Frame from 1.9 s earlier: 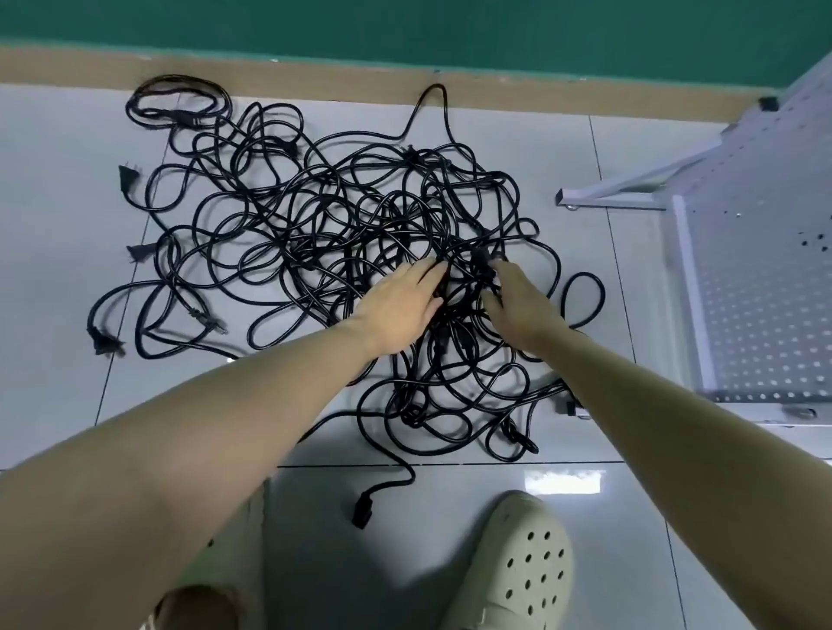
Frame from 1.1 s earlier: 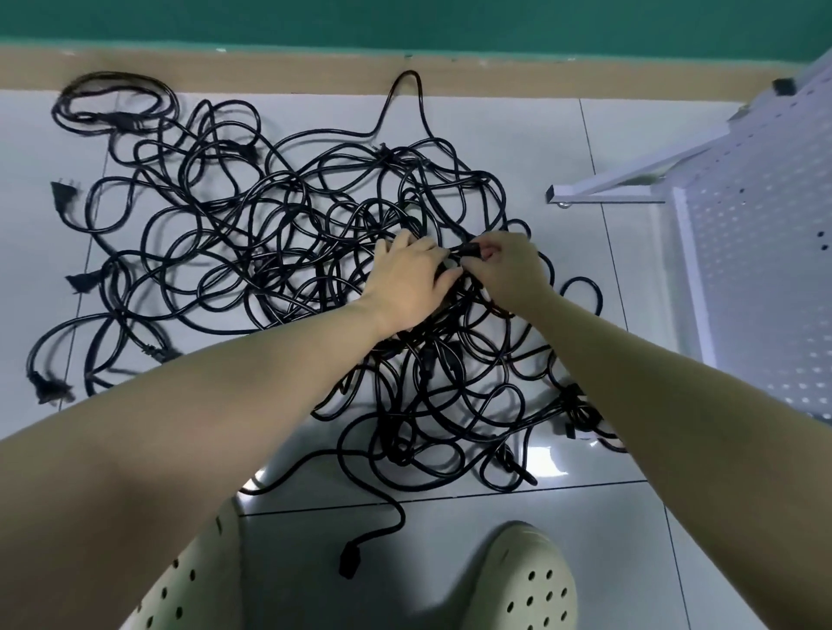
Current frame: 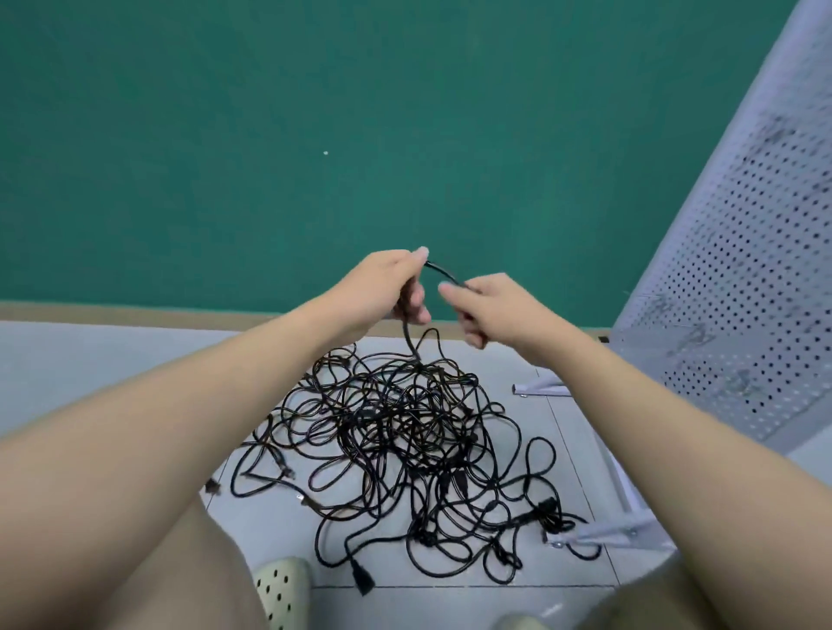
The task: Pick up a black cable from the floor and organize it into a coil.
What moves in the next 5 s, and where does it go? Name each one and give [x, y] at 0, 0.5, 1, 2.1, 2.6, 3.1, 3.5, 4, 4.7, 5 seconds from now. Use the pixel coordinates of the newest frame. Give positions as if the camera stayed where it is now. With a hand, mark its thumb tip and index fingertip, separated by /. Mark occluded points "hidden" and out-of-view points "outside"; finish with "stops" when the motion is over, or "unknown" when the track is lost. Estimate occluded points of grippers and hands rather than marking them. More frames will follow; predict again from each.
black power cable: [432, 266] [432, 278] [460, 221] [462, 301] [411, 292] [420, 293] [448, 244] [471, 229] [456, 243] [505, 243]
left hand: [426, 252]/[415, 281] [380, 287]/[355, 311] [411, 229]/[403, 262] [380, 300]/[337, 310] [399, 278]/[378, 292] [398, 270]/[381, 276] [395, 266]/[395, 304] [388, 237]/[377, 275] [441, 281]/[417, 321] [442, 323]/[409, 331]
right hand: [439, 287]/[464, 314] [548, 258]/[558, 282] [479, 272]/[463, 274] [491, 238]/[469, 253] [377, 323]/[395, 332] [399, 284]/[399, 318] [442, 241]/[449, 262] [466, 231]/[459, 256] [439, 236]/[424, 257] [506, 228]/[491, 235]

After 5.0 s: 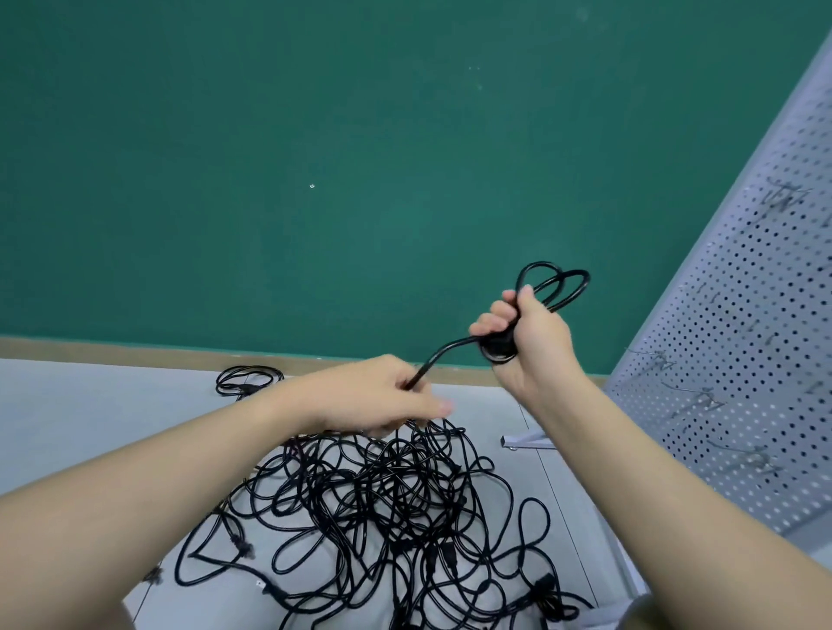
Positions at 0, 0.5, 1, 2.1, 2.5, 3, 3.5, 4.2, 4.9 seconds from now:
black power cable: [526, 312] [541, 318] [518, 307] [450, 361] [487, 334] [472, 344] [459, 332] [504, 322] [490, 354]
left hand: [454, 406]/[414, 414] [350, 420]/[329, 430] [482, 383]/[463, 431] [439, 373]/[410, 368] [393, 347]/[380, 390] [402, 310]/[404, 340] [437, 345]/[445, 372] [468, 385]/[462, 437] [408, 377]/[391, 409]
right hand: [520, 289]/[506, 298] [534, 283]/[513, 307] [507, 270]/[482, 301] [409, 384]/[437, 394] [446, 335]/[485, 350] [432, 336]/[441, 370] [419, 313]/[440, 358] [491, 292]/[481, 319] [450, 360]/[471, 366]

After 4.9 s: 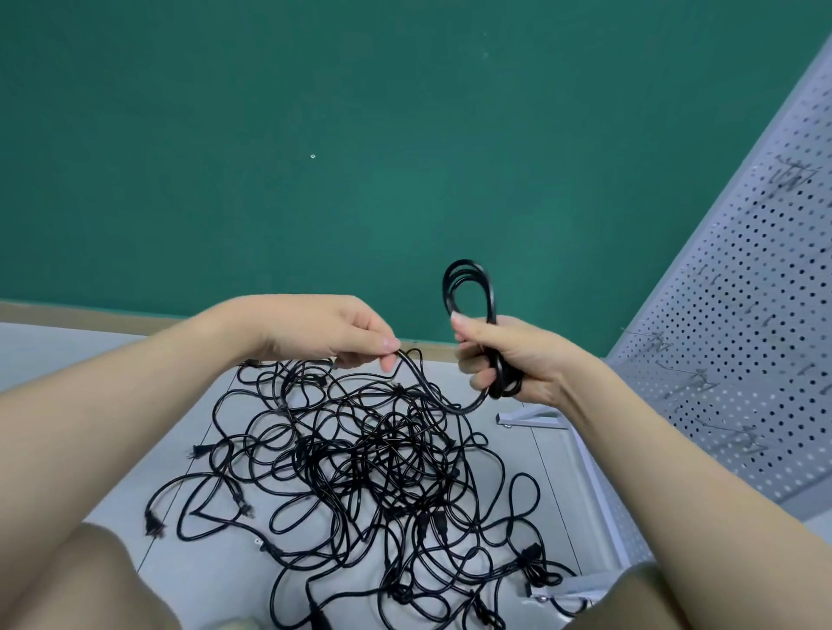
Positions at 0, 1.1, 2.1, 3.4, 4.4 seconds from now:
black power cable: [481, 322] [463, 318] [425, 316] [498, 272] [498, 294]
left hand: [399, 342]/[381, 372] [375, 307]/[334, 349] [417, 280]/[383, 342] [423, 354]/[409, 370] [371, 295]/[388, 317]
right hand: [440, 326]/[463, 334] [427, 334]/[457, 335] [386, 296]/[386, 338] [486, 262]/[472, 265] [492, 268]/[469, 283]

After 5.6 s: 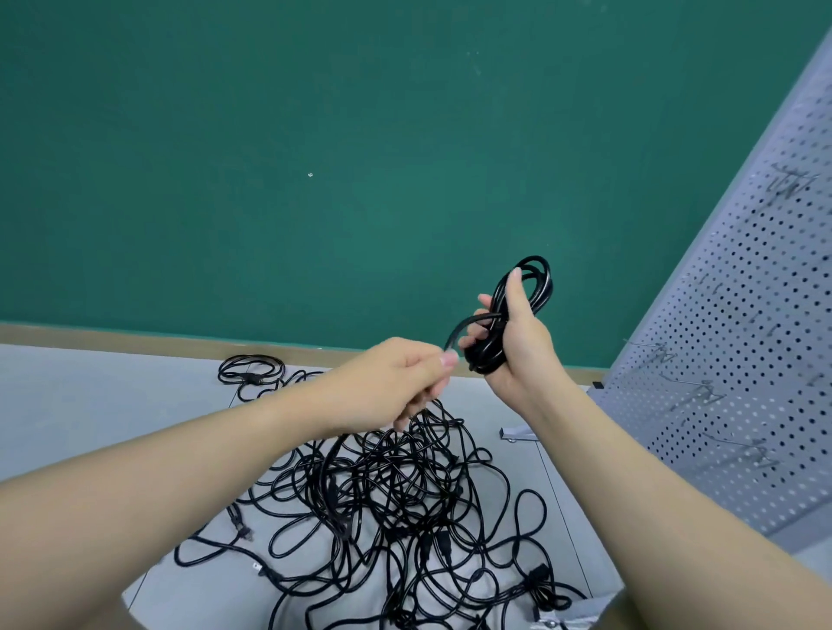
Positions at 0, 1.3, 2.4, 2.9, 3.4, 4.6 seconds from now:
black power cable: [507, 314] [522, 307] [511, 305] [434, 355] [467, 339] [452, 319]
left hand: [451, 356]/[427, 396] [423, 344]/[405, 374] [418, 359]/[405, 372] [425, 400]/[379, 337] [393, 334]/[362, 371] [456, 347]/[427, 403]
right hand: [506, 268]/[476, 300] [529, 273]/[495, 282] [502, 264]/[473, 291] [404, 342]/[395, 388] [436, 361]/[423, 363] [417, 338]/[403, 335]

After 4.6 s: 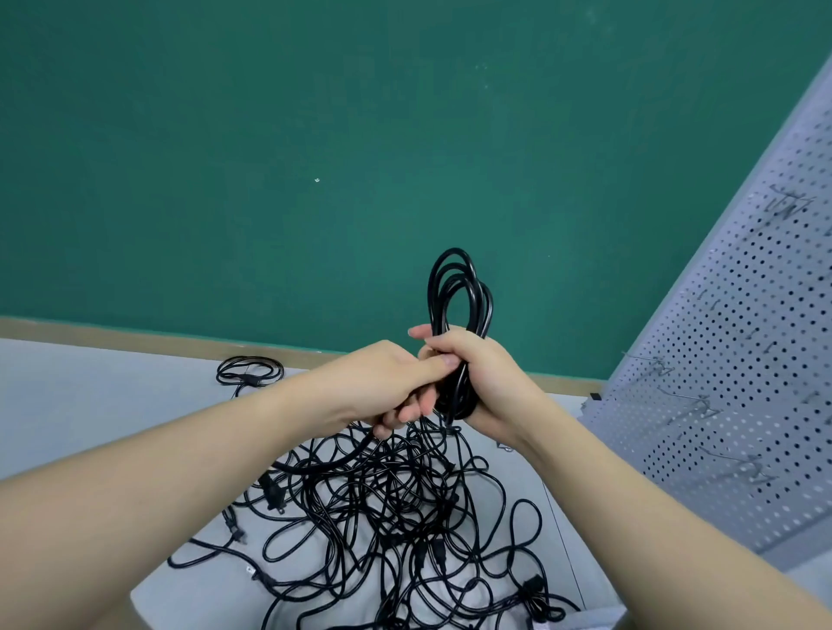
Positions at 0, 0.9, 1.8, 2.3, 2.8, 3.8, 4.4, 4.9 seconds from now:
black power cable: [458, 327] [486, 346] [457, 364] [465, 360] [471, 366] [368, 424] [462, 328] [451, 331]
left hand: [460, 355]/[431, 410] [416, 390]/[358, 392] [382, 356]/[329, 367] [378, 333]/[341, 330] [408, 312]/[385, 312] [430, 330]/[391, 344] [397, 344]/[371, 375] [391, 339]/[360, 346]
right hand: [422, 345]/[407, 342] [450, 348]/[446, 361] [417, 387]/[447, 389] [423, 378]/[461, 376] [429, 390]/[468, 380] [347, 481]/[405, 482] [439, 360]/[441, 344] [436, 350]/[426, 343]

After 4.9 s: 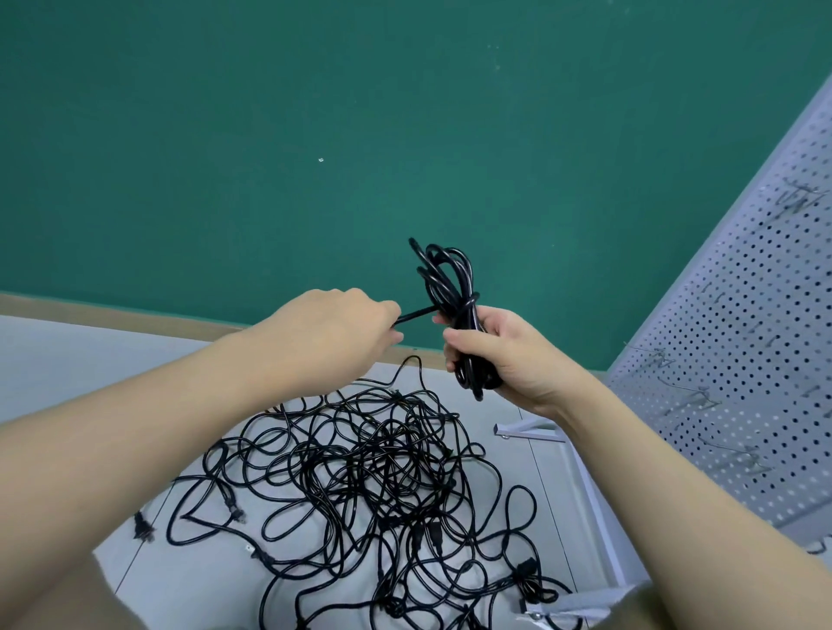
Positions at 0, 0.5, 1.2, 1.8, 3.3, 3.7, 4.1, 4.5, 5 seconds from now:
black power cable: [460, 316] [462, 317] [432, 364] [355, 386] [437, 301] [430, 316] [440, 322] [455, 312] [455, 314]
left hand: [399, 321]/[367, 328] [406, 323]/[375, 333] [426, 358]/[404, 356] [405, 348]/[350, 357] [429, 273]/[414, 264] [406, 288]/[417, 291] [420, 285]/[428, 292] [432, 309]/[414, 277] [460, 330]/[436, 306]
right hand: [445, 334]/[434, 327] [448, 326]/[450, 339] [426, 376]/[426, 381] [354, 425]/[366, 428] [443, 279]/[423, 294] [421, 287]/[413, 312] [433, 278]/[418, 301] [456, 261]/[442, 298] [447, 269]/[436, 304]

